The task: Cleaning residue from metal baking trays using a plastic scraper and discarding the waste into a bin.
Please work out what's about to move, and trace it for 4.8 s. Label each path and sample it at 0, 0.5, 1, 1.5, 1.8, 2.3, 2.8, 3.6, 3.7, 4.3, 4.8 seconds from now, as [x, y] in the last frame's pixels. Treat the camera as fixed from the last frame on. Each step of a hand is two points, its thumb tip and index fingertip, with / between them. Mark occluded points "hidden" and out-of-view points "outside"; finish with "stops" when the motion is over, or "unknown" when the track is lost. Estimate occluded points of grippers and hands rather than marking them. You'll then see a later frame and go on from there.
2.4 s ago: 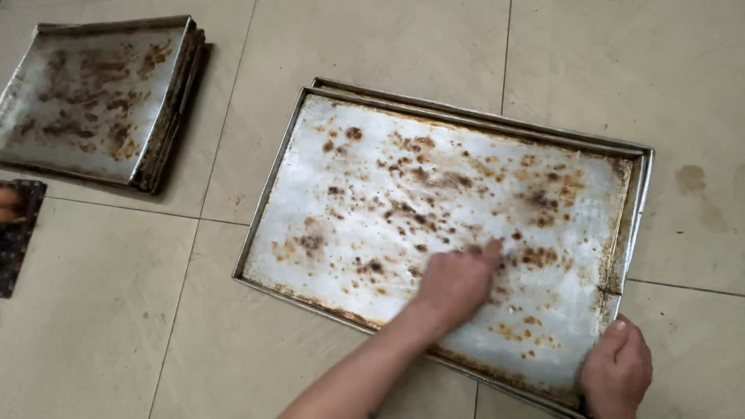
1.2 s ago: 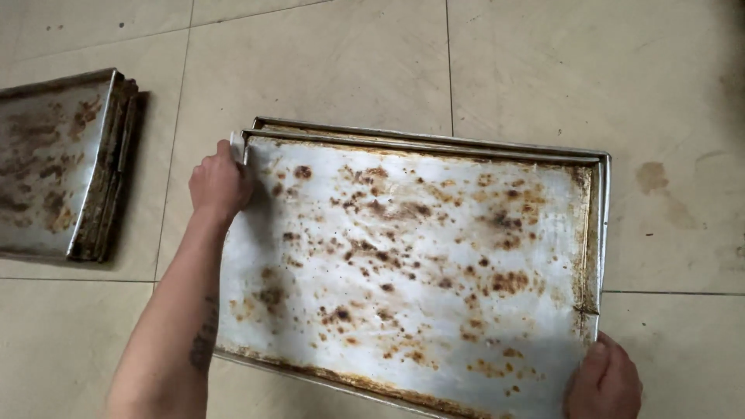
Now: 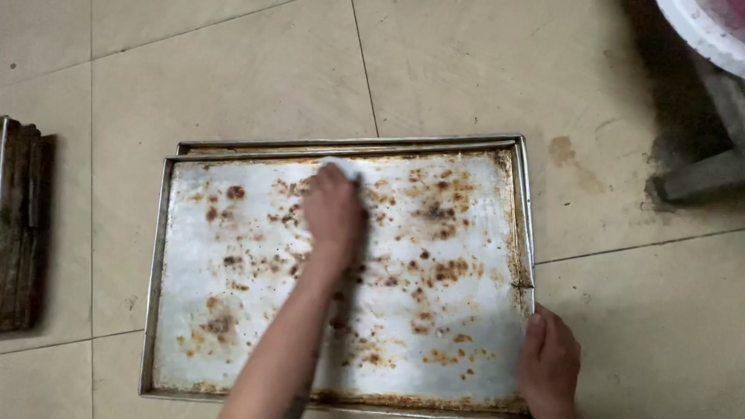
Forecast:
white plastic scraper: [340, 170] [501, 167] [443, 190] [463, 281] [468, 261] [399, 259] [444, 359] [462, 377] [465, 376] [433, 353] [438, 334]
metal baking tray with scattered brown spots: [340, 277] [340, 277] [340, 277] [340, 277] [340, 277] [339, 290] [326, 293] [320, 360] [324, 365] outside outside
left hand: [348, 180]/[331, 178] [490, 168]/[486, 159] [433, 200]/[446, 187] [441, 277]/[459, 263] [456, 268]/[465, 252] [405, 280]/[403, 261] [424, 362]/[438, 346] [470, 383]/[440, 336] [474, 383]/[447, 338] [441, 355]/[417, 306] [447, 334]/[424, 286]
right hand: [535, 321]/[533, 308] [535, 323]/[531, 309] [538, 320]/[532, 308] [540, 323]/[532, 313] [547, 322]/[535, 308] [521, 328]/[515, 337] [501, 339]/[494, 335] [498, 344]/[492, 350] [497, 344]/[492, 352] [505, 347]/[491, 362] [534, 307]/[477, 319]

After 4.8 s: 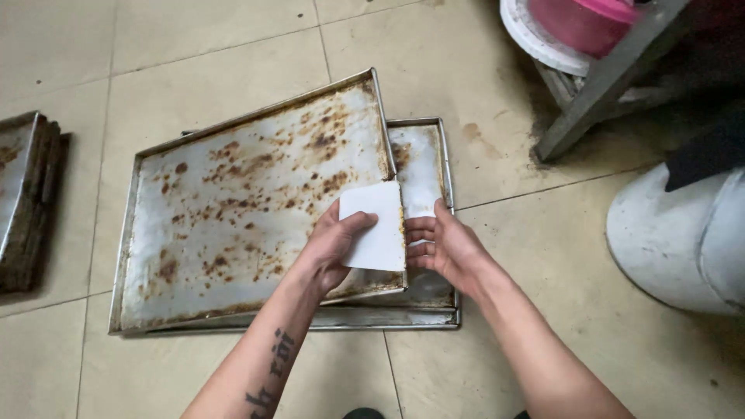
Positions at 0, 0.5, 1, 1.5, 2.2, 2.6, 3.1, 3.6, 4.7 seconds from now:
white plastic scraper: [372, 226] outside outside outside [358, 157] [158, 371] [205, 241] [248, 269] outside
metal baking tray with scattered brown spots: [258, 215] [577, 152] [577, 152] [577, 152] [577, 152] [262, 225] [232, 246] [242, 246] outside
left hand: [375, 215]/[364, 197] outside outside outside [356, 177]/[350, 163] [141, 381]/[150, 377] [200, 261]/[190, 252] [246, 284]/[238, 276] outside
right hand: [440, 201]/[406, 225] [512, 225]/[483, 219] [731, 262]/[696, 255] [561, 214]/[539, 208] [447, 231]/[453, 228] [424, 230]/[426, 233] [431, 210]/[425, 231] [428, 223]/[422, 225] outside/[2, 223]

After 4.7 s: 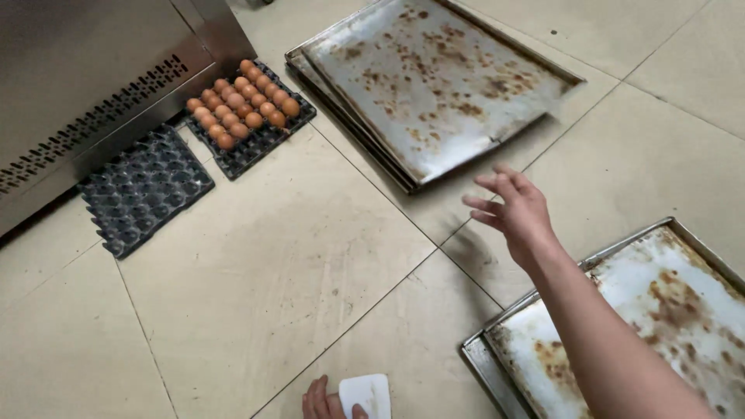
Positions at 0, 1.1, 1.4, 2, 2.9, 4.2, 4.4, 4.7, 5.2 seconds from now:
white plastic scraper: [365, 398] [430, 355] [434, 359] [395, 363] [393, 393] [410, 394] [415, 390] [411, 385] [407, 395]
metal baking tray with scattered brown spots: [428, 84] [447, 125] [447, 125] [447, 125] [447, 125] hidden hidden hidden hidden
metal baking tray with dense dark streaks: [652, 343] outside outside outside outside [418, 101] stops
left hand: [358, 402]/[343, 399] [427, 346]/[407, 353] [431, 351]/[414, 353] [392, 354]/[378, 357] [389, 384]/[367, 379] [406, 380]/[388, 382] [411, 381]/[389, 380] [408, 381]/[384, 376] [404, 387]/[384, 381]
right hand: [501, 183]/[496, 173] outside outside unknown

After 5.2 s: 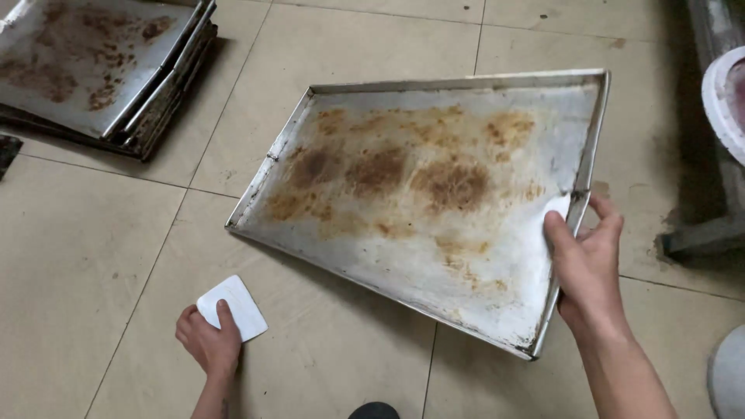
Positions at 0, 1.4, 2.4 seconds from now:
white plastic scraper: [232, 310] [242, 294] outside
metal baking tray with three brown patches: [419, 192] outside hidden
left hand: [220, 305]/[207, 314] [235, 292]/[221, 303] outside
right hand: [552, 223]/[586, 203] outside outside

